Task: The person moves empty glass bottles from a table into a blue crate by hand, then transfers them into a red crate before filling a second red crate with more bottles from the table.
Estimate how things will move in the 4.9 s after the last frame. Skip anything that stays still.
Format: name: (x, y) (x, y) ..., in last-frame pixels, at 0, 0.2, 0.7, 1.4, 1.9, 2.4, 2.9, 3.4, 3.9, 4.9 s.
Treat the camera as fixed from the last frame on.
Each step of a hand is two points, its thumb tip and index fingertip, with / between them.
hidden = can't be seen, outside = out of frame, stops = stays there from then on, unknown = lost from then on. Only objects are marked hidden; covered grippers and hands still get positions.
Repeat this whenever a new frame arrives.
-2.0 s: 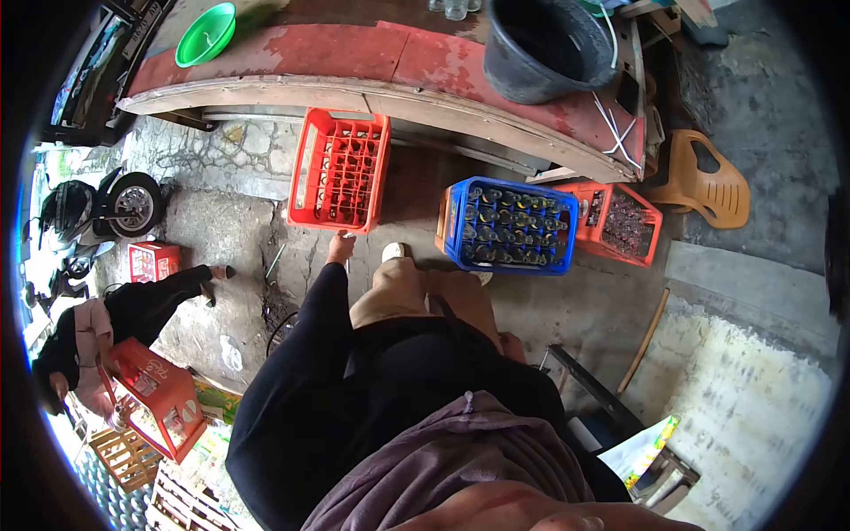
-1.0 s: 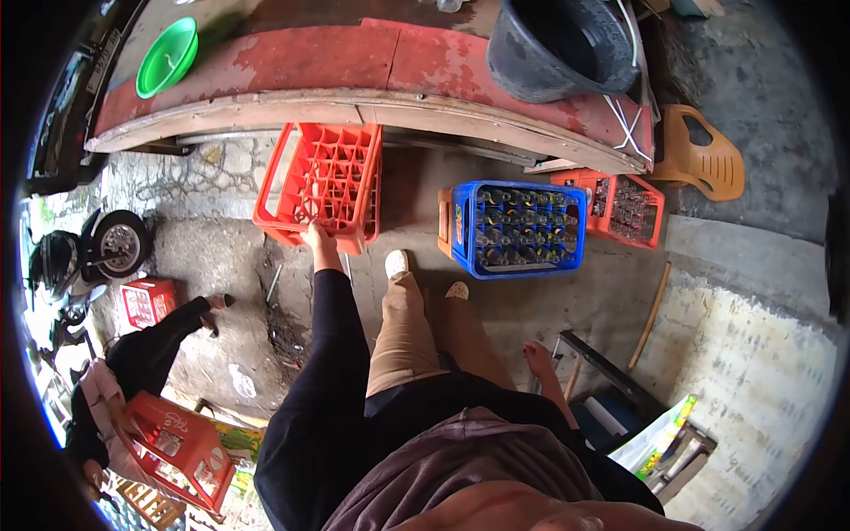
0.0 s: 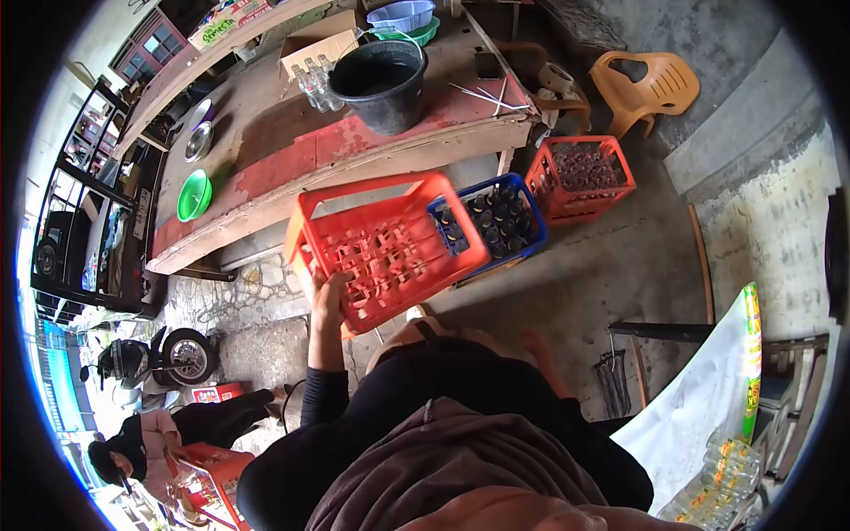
red plastic bottle crate: (385, 250) (448, 242) (493, 221) (486, 212) stops
left hand: (345, 269)/(336, 270) (388, 260)/(384, 257) (443, 226)/(440, 223) (438, 231)/(439, 240) (440, 229)/(439, 243) (447, 241)/(442, 249) (481, 234)/(453, 211) (602, 307)/(616, 293) (652, 335)/(661, 330) (450, 333)/(454, 326)
right hand: (517, 329)/(519, 330) (532, 283)/(515, 283) (540, 252)/(533, 245) (522, 232)/(530, 230) (518, 235)/(524, 236) (555, 330)/(552, 323) outside/(605, 529) outside outside outside

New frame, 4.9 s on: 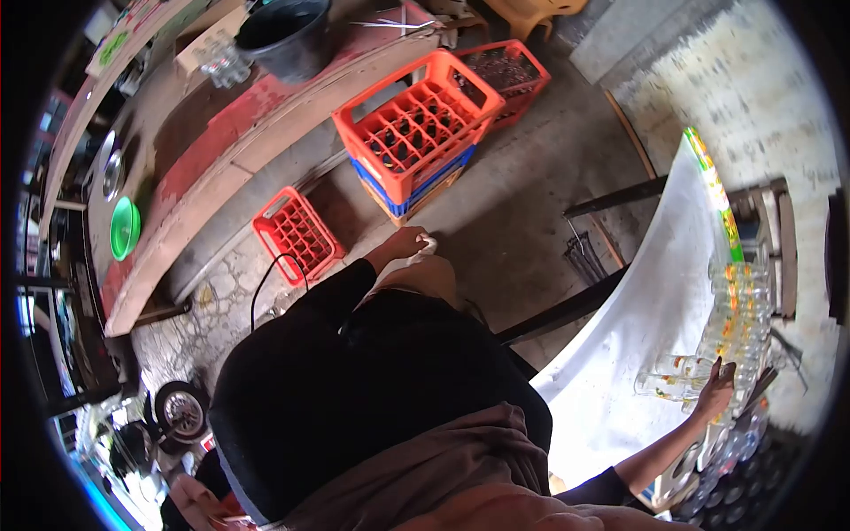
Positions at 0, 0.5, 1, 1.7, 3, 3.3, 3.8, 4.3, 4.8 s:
pair of empty glass bottles: (677, 377) (630, 233) (434, 117) (418, 119) (401, 126) (396, 126) (388, 142) stops
left hand: (427, 240)/(427, 233) (365, 252)/(363, 249) (305, 285)/(304, 285) (336, 284)/(334, 283) (381, 329)/(380, 330) (343, 312)/(341, 310) (319, 297)/(316, 295) (305, 272)/(301, 270) (331, 175)/(332, 171)
right hand: (722, 356)/(726, 364) (682, 188)/(689, 192) (432, 65)/(445, 59) (407, 72)/(421, 68) (379, 85)/(391, 79) (379, 88)/(392, 81) (367, 119)/(377, 108) stops

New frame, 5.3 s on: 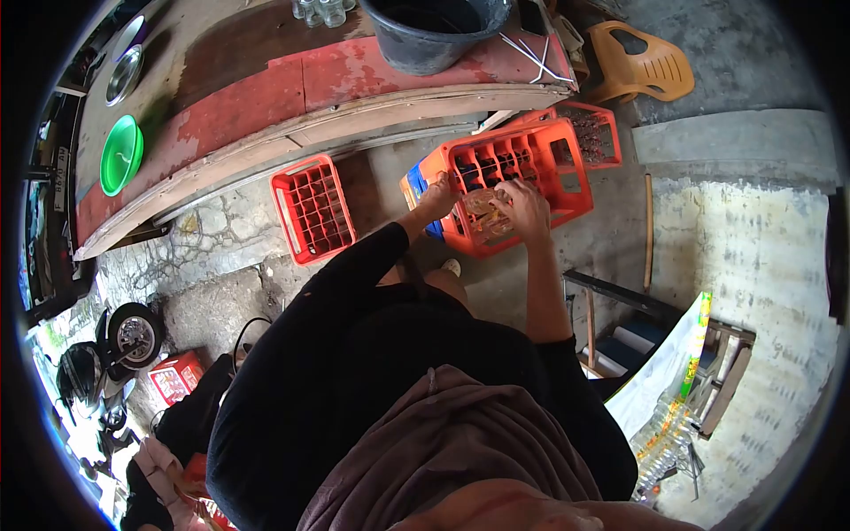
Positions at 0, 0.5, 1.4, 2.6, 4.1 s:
pair of empty glass bottles: hidden hidden hidden (633, 460) (546, 215)
left hand: (460, 191)/(447, 179) (459, 193)/(443, 177) (445, 183)/(439, 169) (420, 201)/(412, 190) (474, 178)/(473, 144)
right hand: (495, 197)/(502, 185) (478, 202)/(480, 190) (574, 292)/(592, 277) (665, 456)/(671, 462) (573, 203)/(584, 208)

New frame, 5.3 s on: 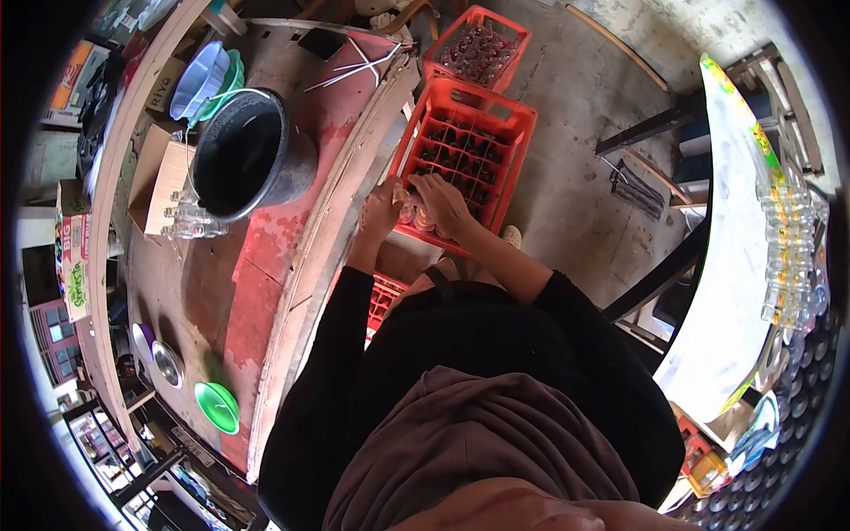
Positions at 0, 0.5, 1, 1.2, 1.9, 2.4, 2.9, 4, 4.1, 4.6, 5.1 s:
pair of empty glass bottles: hidden hidden hidden (782, 315) (782, 315) (782, 312) (763, 305) (470, 214) (466, 214) (461, 217) (456, 219)
left hand: (400, 197)/(400, 178) (404, 211)/(407, 201) (437, 190)/(440, 174) (518, 168)/(521, 152) (657, 215)/(658, 203) (665, 218)/(668, 208) (691, 228)/(695, 216) (475, 204)/(475, 183) (474, 207)/(474, 187) (472, 209)/(472, 190) (466, 209)/(467, 193)
right hand: (411, 192)/(415, 175) (423, 224)/(415, 214) (604, 204)/(603, 189) (716, 229)/(719, 215) (804, 309)/(812, 315) (802, 306)/(803, 312) (792, 297)/(797, 302) (476, 196)/(481, 182) (474, 200)/(479, 187) (473, 208)/(476, 195) (548, 207)/(549, 202)

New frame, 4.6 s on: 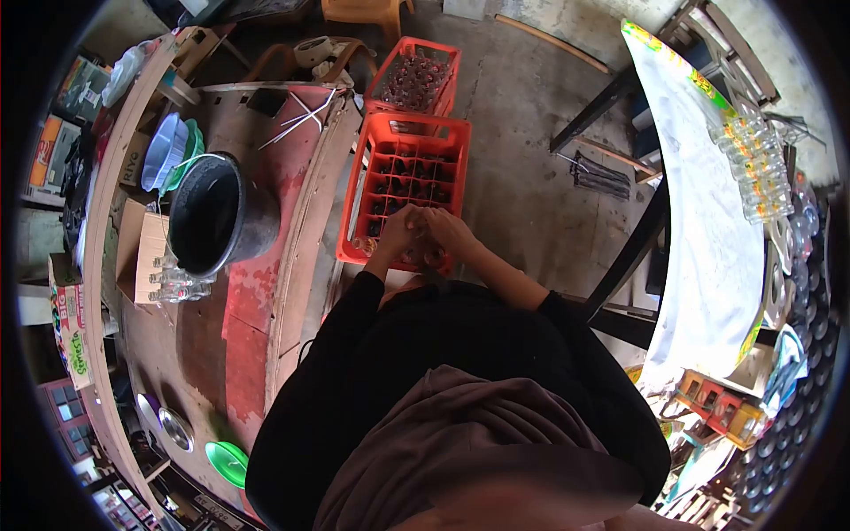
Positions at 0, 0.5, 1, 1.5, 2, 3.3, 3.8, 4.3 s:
pair of empty glass bottles: hidden hidden (765, 203) (765, 203) (756, 206) (579, 172) (394, 187) (378, 223)
left hand: (426, 228)/(422, 210) (423, 230)/(421, 215) (471, 184)/(466, 171) (545, 182)/(540, 168) (561, 183)/(556, 173) (558, 150)/(559, 114) (390, 186)/(385, 160) (374, 220)/(370, 193)
right hand: (425, 226)/(425, 213) (496, 208)/(495, 203) (695, 184)/(695, 178) (779, 204)/(787, 205) (784, 195)/(790, 207) (621, 137)/(617, 120) (379, 181)/(377, 166) (371, 218)/(366, 205)

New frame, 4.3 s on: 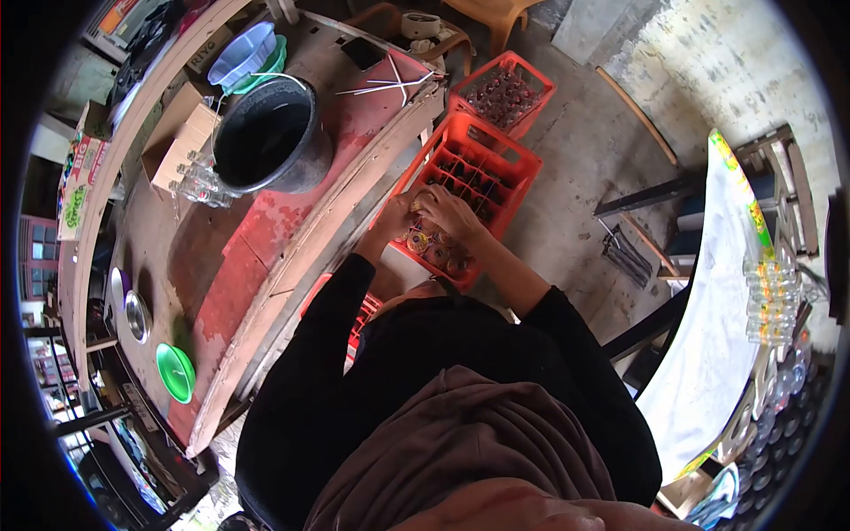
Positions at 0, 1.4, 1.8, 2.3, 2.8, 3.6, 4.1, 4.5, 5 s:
pair of empty glass bottles: (422, 215) (436, 230) hidden hidden hidden hidden hidden hidden hidden
pair of empty glass bottles: (769, 273) (769, 273) (769, 273) (769, 273) (769, 273) (758, 260) (627, 167) (495, 178) (443, 192)
left hand: (422, 211)/(430, 185) (415, 208)/(416, 195) (493, 206)/(493, 190) (615, 254)/(618, 241) (617, 276)/(618, 263) (598, 264)/(597, 252) (629, 180)/(622, 136) (498, 176)/(471, 168) (463, 186)/(445, 194)
right hand: (422, 209)/(423, 195) (463, 232)/(459, 214) (596, 255)/(599, 240) (735, 310)/(739, 303) (788, 267)/(803, 269) (779, 228)/(787, 231) (638, 146)/(650, 135) (485, 154)/(482, 126) (409, 170)/(409, 154)

